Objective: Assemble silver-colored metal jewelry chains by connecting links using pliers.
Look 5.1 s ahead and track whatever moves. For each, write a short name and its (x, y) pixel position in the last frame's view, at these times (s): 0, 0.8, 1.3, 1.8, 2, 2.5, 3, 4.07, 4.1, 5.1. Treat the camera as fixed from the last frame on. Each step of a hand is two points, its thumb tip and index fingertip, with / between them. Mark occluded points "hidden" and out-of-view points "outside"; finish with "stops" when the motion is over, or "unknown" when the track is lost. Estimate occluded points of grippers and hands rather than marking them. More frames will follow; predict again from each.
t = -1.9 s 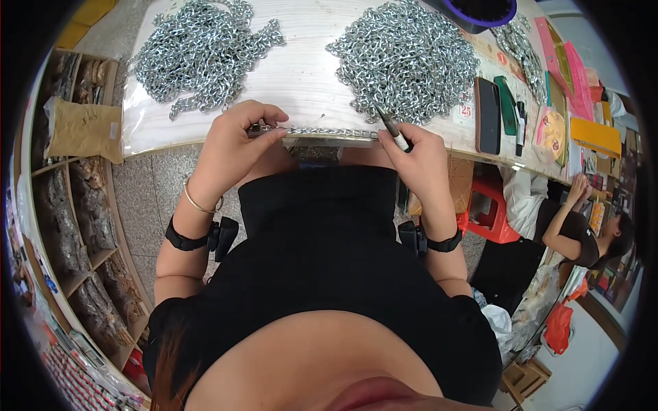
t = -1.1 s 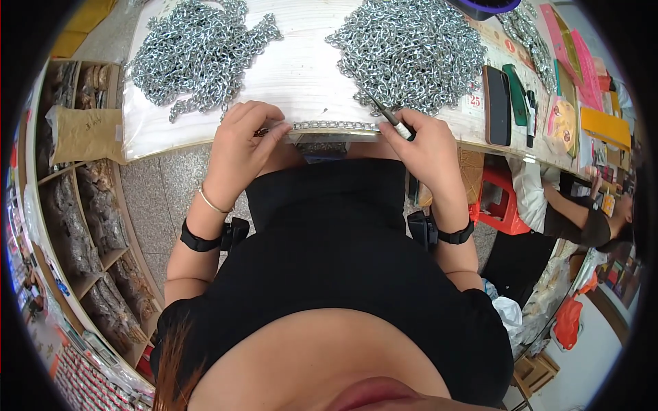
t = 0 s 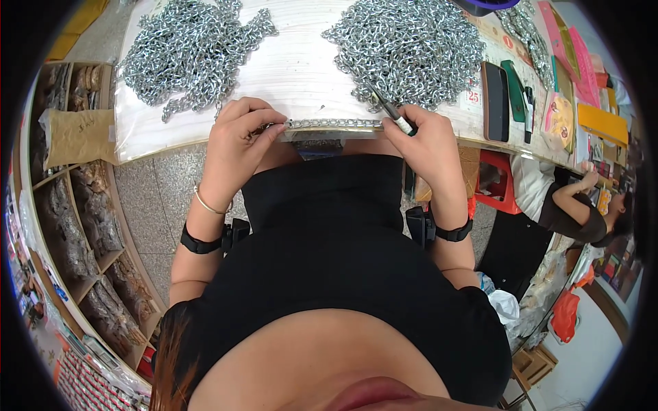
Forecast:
green-handled pliers: (398, 119) (400, 122) (398, 123) (534, 135) (524, 137) (447, 134) (386, 129) (357, 153) (346, 155) (328, 142)
left hand: (275, 127)/(277, 119) (278, 129)/(278, 118) (275, 128)/(275, 119) (277, 128)/(274, 121) (274, 128)/(272, 121) (274, 127)/(272, 121) (281, 127)/(278, 121) (297, 119)/(294, 114) (296, 118)/(294, 113) (303, 100)/(302, 93)
right hand: (391, 121)/(399, 121) (389, 128)/(390, 116) (388, 129)/(390, 118) (527, 130)/(521, 109) (530, 131)/(523, 120) (425, 134)/(427, 119) (387, 134)/(381, 113) (346, 161)/(330, 150) (338, 166)/(321, 157) (318, 151)/(311, 166)

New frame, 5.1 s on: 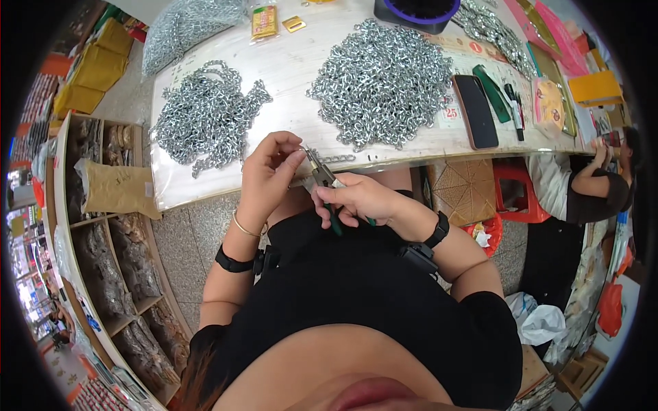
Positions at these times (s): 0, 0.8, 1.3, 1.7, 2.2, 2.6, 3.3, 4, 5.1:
green-handled pliers: (327, 183) (320, 175) (324, 145) (334, 155) (336, 185) (327, 193) (323, 183) (407, 152) (383, 153)
silver chain length: (327, 159) (308, 169) (295, 175) hidden hidden hidden hidden (332, 169) (320, 164)
left hand: (300, 151)/(299, 146) (292, 169)/(289, 175) (289, 159)/(283, 169) (304, 165)/(302, 164) (322, 188)/(322, 185) (322, 195)/(329, 187) (321, 193)/(325, 182) (292, 188)/(291, 175) (274, 170)/(275, 167)
right hand: (318, 192)/(317, 206) (319, 178)/(314, 159) (318, 154)/(325, 140) (316, 170)/(323, 159) (320, 202)/(304, 152) (320, 225)/(295, 162) (310, 213)/(297, 162) (388, 154)/(395, 161) (373, 157)/(384, 157)

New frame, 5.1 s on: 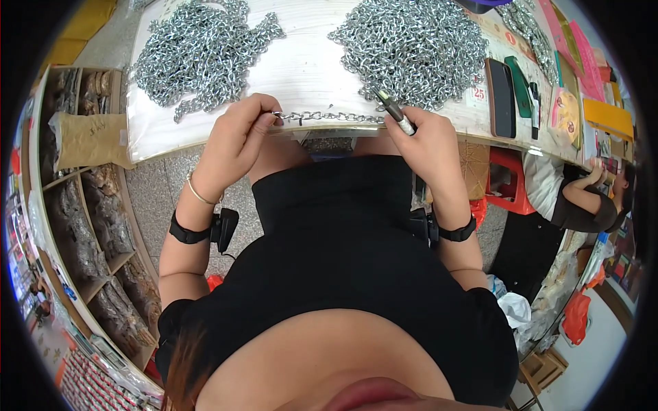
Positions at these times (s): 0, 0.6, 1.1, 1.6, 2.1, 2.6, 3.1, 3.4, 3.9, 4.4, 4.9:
green-handled pliers: (400, 117) (398, 117) (398, 117) (399, 118) (432, 109) (431, 115) (396, 118) (396, 115) (401, 116) (411, 113) (415, 113)
silver chain length: (331, 117) (338, 121) (340, 122) (341, 121) (345, 120) (344, 120) (339, 120) (338, 119) (342, 118) (346, 118) (349, 115)
left hand: (275, 118)/(277, 115) (275, 132)/(284, 118) (282, 134)/(289, 115) (274, 135)/(293, 122) (292, 124)/(293, 113) (290, 126)/(290, 119) (288, 126)/(288, 118) (288, 126)/(288, 118) (291, 121)/(289, 114) (306, 123)/(302, 119) (310, 122)/(307, 120)
right hand: (390, 119)/(400, 121) (389, 119)/(399, 123) (389, 120)/(397, 121) (389, 120)/(396, 120) (411, 114)/(414, 117) (404, 125)/(400, 115) (388, 125)/(391, 110) (389, 124)/(392, 111) (390, 122)/(395, 111) (397, 119)/(400, 114) (400, 118)/(402, 114)

